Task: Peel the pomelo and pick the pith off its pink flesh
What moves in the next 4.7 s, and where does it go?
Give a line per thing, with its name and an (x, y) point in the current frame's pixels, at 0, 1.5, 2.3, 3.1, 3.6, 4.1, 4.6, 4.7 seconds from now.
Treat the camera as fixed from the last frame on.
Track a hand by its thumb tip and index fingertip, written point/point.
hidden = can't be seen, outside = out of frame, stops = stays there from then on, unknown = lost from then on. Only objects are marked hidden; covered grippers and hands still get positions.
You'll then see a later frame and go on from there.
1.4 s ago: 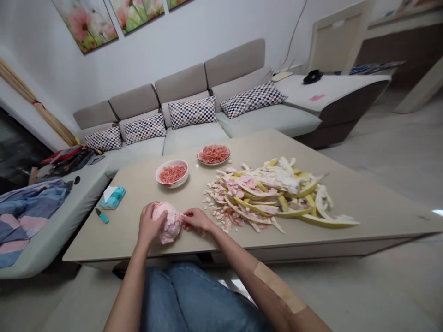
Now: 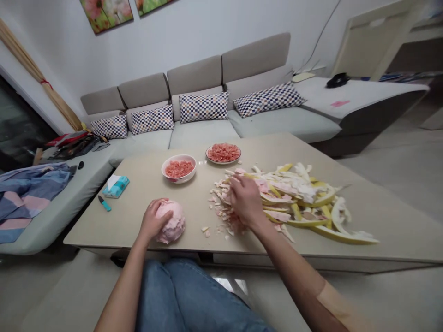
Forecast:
right hand: (231, 188)/(226, 180) (180, 216)/(178, 215) (189, 215)/(189, 215) (191, 218)/(185, 212) (184, 215)/(181, 215) (184, 215)/(180, 213) (190, 205)/(190, 204) (191, 207)/(192, 205)

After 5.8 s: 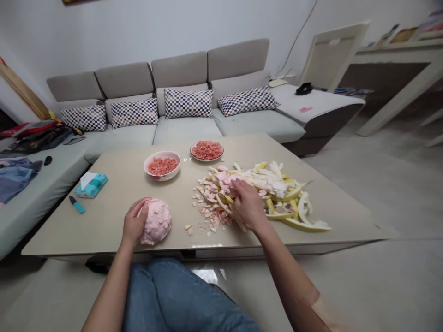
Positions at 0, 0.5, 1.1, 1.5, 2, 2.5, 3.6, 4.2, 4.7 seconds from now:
right hand: (236, 192)/(228, 182) (171, 216)/(166, 214) (161, 218)/(159, 213) (163, 212)/(161, 212) (164, 219)/(161, 217) (165, 217)/(164, 219) (163, 213)/(161, 214) (162, 212)/(158, 211) (167, 207)/(164, 207)

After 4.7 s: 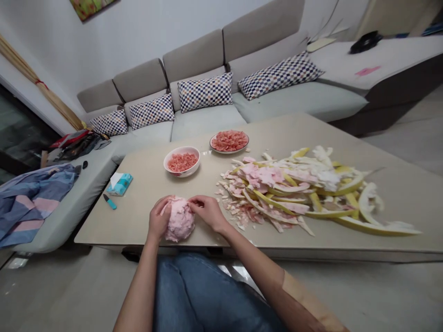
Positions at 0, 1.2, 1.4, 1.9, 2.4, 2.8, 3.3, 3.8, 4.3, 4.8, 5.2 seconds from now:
left hand: (169, 203)/(173, 198) (169, 202)/(172, 198) (168, 202)/(172, 197) (182, 216)/(168, 194) (181, 217)/(171, 196) stops
right hand: (189, 204)/(185, 204) (218, 194)/(213, 196) (246, 177)/(236, 174) (193, 207)/(188, 204) (182, 210)/(182, 209) (180, 207)/(180, 205) (180, 206)/(180, 205) (180, 204)/(181, 205) (180, 201)/(177, 199) (199, 184)/(191, 184) (247, 170)/(241, 166)

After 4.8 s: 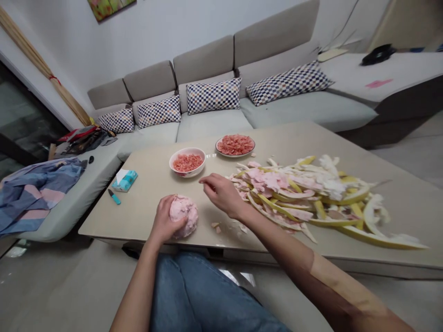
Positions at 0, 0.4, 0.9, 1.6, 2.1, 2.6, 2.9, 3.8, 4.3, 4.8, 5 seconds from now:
right hand: (205, 185)/(198, 184) (254, 174)/(248, 169) (181, 201)/(179, 200) (181, 194)/(180, 197) (187, 203)/(181, 199) (189, 198)/(185, 198) (206, 193)/(200, 196) (180, 203)/(179, 201) (186, 205)/(188, 203) (184, 207)/(186, 205) (187, 209)/(186, 202)

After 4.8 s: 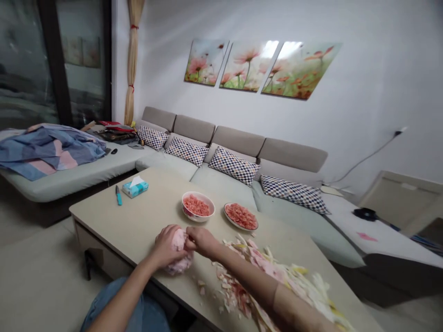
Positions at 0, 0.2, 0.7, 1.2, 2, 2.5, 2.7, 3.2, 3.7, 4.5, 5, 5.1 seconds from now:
peeled pink pomelo: (177, 251) (178, 250) (182, 250) (179, 249) (182, 250) (186, 251) (185, 250) (183, 249) (184, 251) (182, 249) (183, 251) (185, 252)
left hand: (183, 252)/(181, 228) (184, 247)/(185, 228) (183, 235)/(184, 235) (177, 233)/(181, 232) (181, 236)/(182, 233) (186, 236)/(188, 234) (185, 236)/(189, 234) (185, 234)/(189, 232) (186, 237)/(187, 233) stops
right hand: (187, 242)/(189, 242) (191, 247)/(192, 240) (187, 246)/(188, 233) (179, 244)/(183, 232) (187, 239)/(185, 233) (188, 236)/(187, 234) (187, 236)/(187, 234) (189, 233)/(187, 231) (195, 242)/(192, 237) (186, 235)/(184, 236) (195, 245)/(192, 242) (192, 245)/(191, 239)

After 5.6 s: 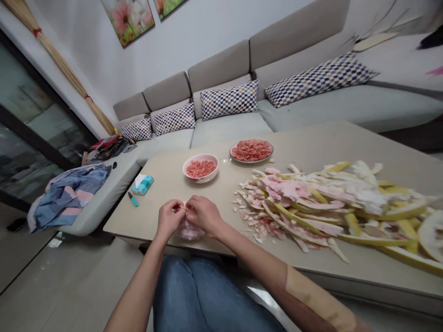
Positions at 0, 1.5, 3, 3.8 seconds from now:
right hand: (188, 211)/(186, 210) (193, 208)/(195, 208) (197, 208)/(201, 212) (202, 210)/(205, 220)

